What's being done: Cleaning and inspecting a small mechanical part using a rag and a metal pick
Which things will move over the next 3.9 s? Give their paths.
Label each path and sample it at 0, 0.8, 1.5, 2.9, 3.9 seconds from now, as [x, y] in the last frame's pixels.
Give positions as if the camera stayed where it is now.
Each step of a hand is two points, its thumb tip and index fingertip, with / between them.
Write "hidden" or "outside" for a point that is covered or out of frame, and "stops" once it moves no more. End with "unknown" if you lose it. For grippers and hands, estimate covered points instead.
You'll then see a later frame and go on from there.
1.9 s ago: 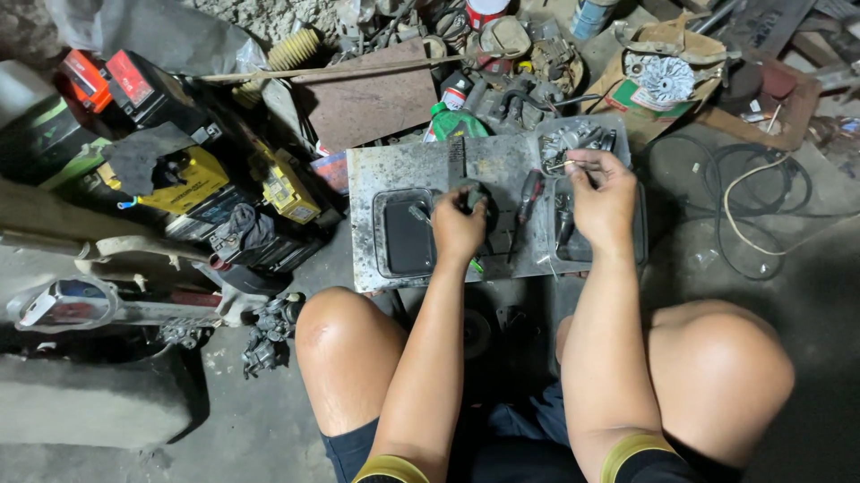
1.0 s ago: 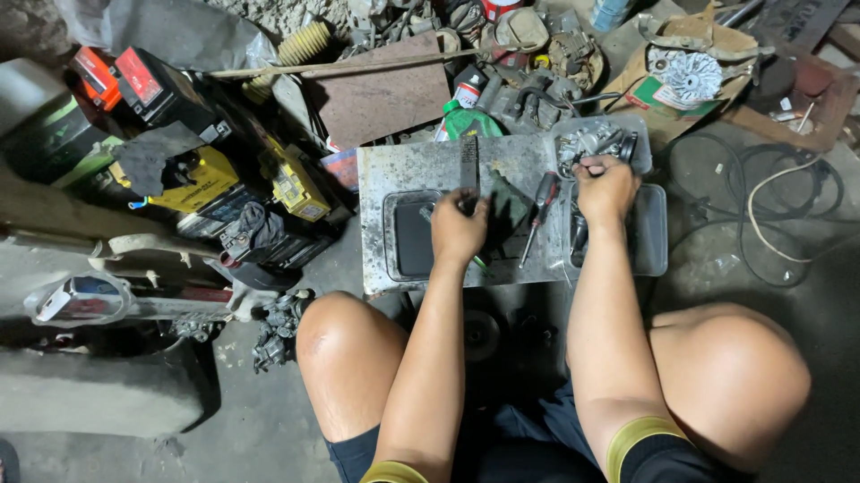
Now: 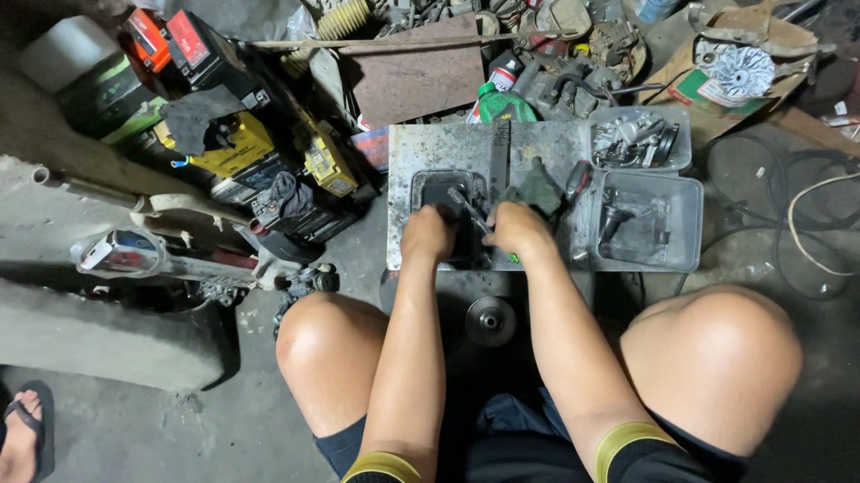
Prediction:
dark green rag: [537, 190] [537, 190] [521, 206] [521, 197] [527, 187]
right hand: [483, 239]/[486, 225] [492, 231]/[490, 224] [524, 215]/[530, 200] [541, 180]/[546, 176] [550, 163]/[556, 156]

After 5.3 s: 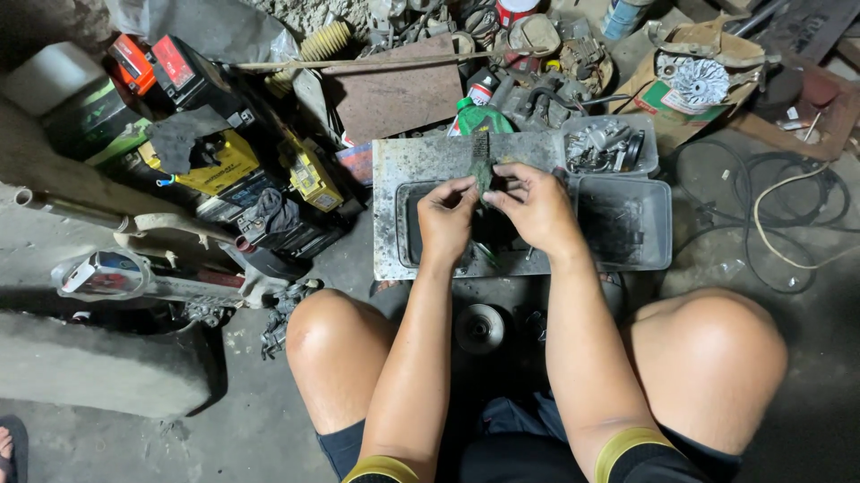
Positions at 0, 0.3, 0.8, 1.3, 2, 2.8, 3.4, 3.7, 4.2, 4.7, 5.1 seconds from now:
dark green rag: [485, 181] [506, 169] [512, 176] [504, 180] [497, 179] [505, 175] [504, 179] [509, 174] stops
small brass jet tube: hidden hidden hidden hidden hidden hidden [488, 176] [493, 180] [512, 179] [494, 179] [495, 178]
left hand: [471, 183]/[470, 171] [491, 183]/[489, 156] [511, 192]/[502, 153] [507, 188]/[493, 184] [508, 190]/[498, 176] [494, 183]/[484, 157] [486, 177]/[485, 167] [496, 181]/[485, 185] [515, 191]/[487, 177] [502, 183]/[481, 184] [498, 183]/[486, 174]
right hand: [492, 196]/[492, 166] [512, 177]/[519, 161] [508, 178]/[520, 178] [509, 182]/[522, 178] [509, 171]/[520, 177] [516, 173]/[509, 164] [513, 176]/[513, 164] [516, 174]/[517, 155] [517, 174]/[517, 149] [518, 175]/[521, 147] [505, 183]/[511, 156]

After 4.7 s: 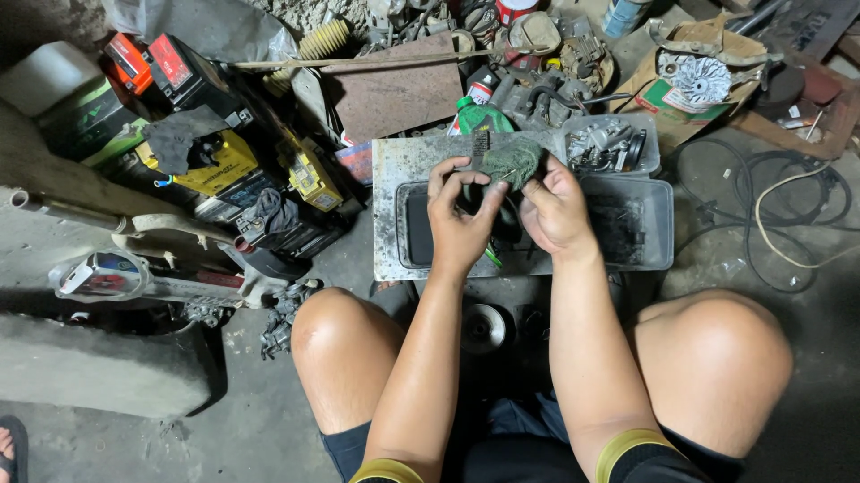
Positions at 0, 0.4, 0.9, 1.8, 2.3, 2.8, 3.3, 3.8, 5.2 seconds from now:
dark green rag: [512, 164] [509, 169] [496, 180] [499, 177] [510, 174] [510, 176] [507, 181] [505, 183] [505, 195]
left hand: [502, 183]/[482, 184] [498, 183]/[487, 174] [487, 181]/[487, 179] [506, 188]/[490, 151] [497, 187]/[494, 184] stops
right hand: [518, 175]/[522, 147] [506, 183]/[512, 156] [497, 193]/[496, 169] [506, 186]/[503, 165] [504, 183]/[506, 165] [501, 191]/[504, 171] [507, 191]/[508, 173] [505, 189]/[511, 190] [511, 185]/[505, 186]

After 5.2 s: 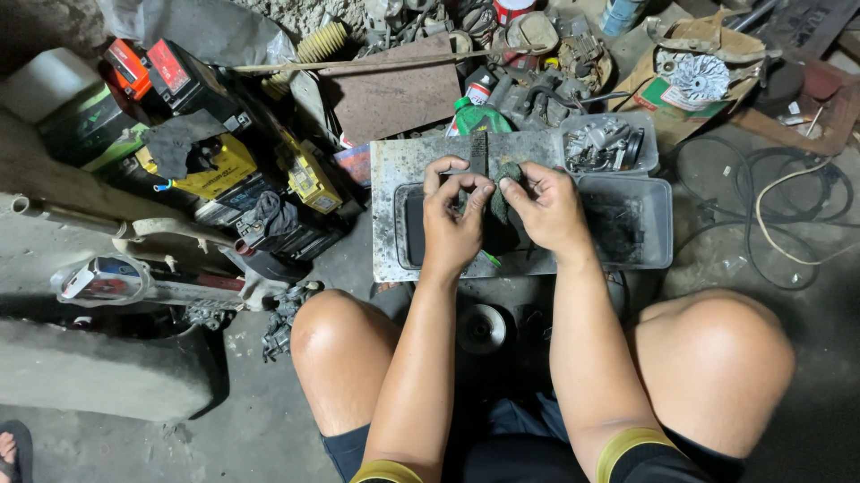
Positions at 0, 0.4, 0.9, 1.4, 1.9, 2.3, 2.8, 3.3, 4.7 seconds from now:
dark green rag: [503, 195] [501, 190] [498, 193] [498, 191] [501, 192] [501, 192] [500, 192] [501, 186] [502, 177]
small brass jet tube: [492, 184] [486, 180] [480, 177] [482, 179] [490, 181] [486, 180] [489, 182] [477, 171] hidden
left hand: [488, 184]/[487, 184] [481, 180]/[477, 185] [470, 175]/[468, 181] [474, 176]/[474, 176] [488, 182]/[486, 180] [480, 179]/[479, 176] [488, 181]/[480, 165] [473, 175]/[473, 171] [503, 190]/[492, 174]

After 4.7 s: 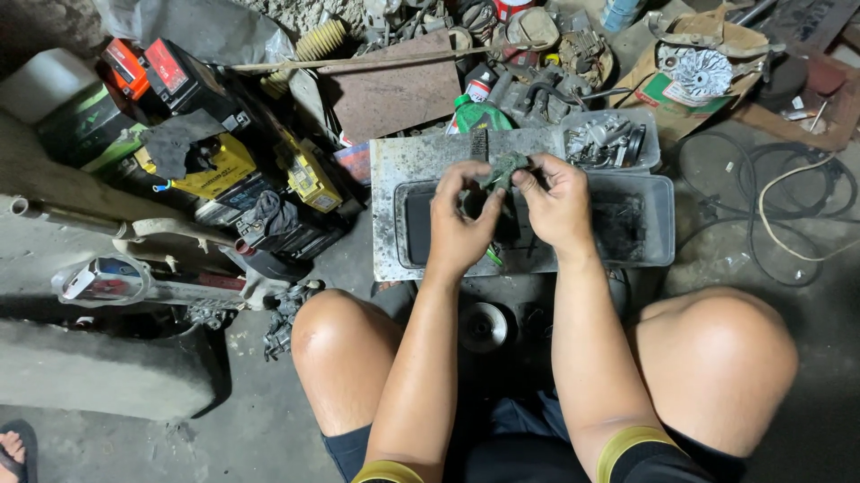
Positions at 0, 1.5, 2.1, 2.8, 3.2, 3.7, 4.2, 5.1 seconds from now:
dark green rag: [501, 176] [496, 195] [488, 172] [491, 188] stops
small brass jet tube: hidden [483, 174] [475, 162] [490, 160] [511, 153] [489, 156] [518, 155] [528, 205]
tiny metal pick: hidden hidden hidden hidden [457, 144] [420, 158] [428, 160] hidden
left hand: [502, 189]/[491, 173] [477, 173]/[475, 180] [467, 161]/[469, 167] [483, 159]/[478, 165] [463, 146]/[456, 132] [433, 140]/[426, 139] [442, 141]/[437, 141] [474, 189]/[466, 136]
right hand: [511, 168]/[514, 173] [498, 173]/[500, 175] [487, 165]/[500, 166] [497, 165]/[496, 144] [508, 141]/[506, 150] [499, 137]/[484, 151] [523, 132]/[499, 158] [546, 175]/[522, 200]

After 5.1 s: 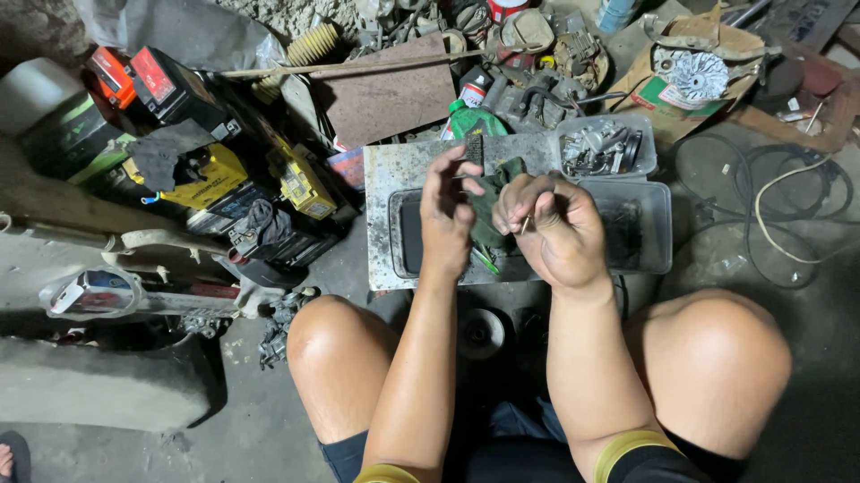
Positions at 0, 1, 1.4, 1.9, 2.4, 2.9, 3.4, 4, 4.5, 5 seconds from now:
small brass jet tube: [524, 224] [504, 217] [501, 216] [520, 196] [593, 170] [620, 174] hidden hidden hidden hidden
left hand: [468, 206]/[460, 149] [506, 231]/[467, 150] [501, 221]/[467, 149] [438, 174]/[427, 159] [427, 183]/[416, 176] [424, 181]/[414, 176] [419, 188]/[409, 184] [425, 254]/[426, 255] stops
right hand: [542, 194]/[518, 218] [523, 192]/[500, 206] [520, 192]/[496, 207] [526, 168]/[522, 177] [585, 171]/[586, 163] [619, 178]/[621, 170] [609, 167]/[616, 161] [476, 258]/[478, 246] [466, 253]/[468, 249] [488, 212]/[502, 212]

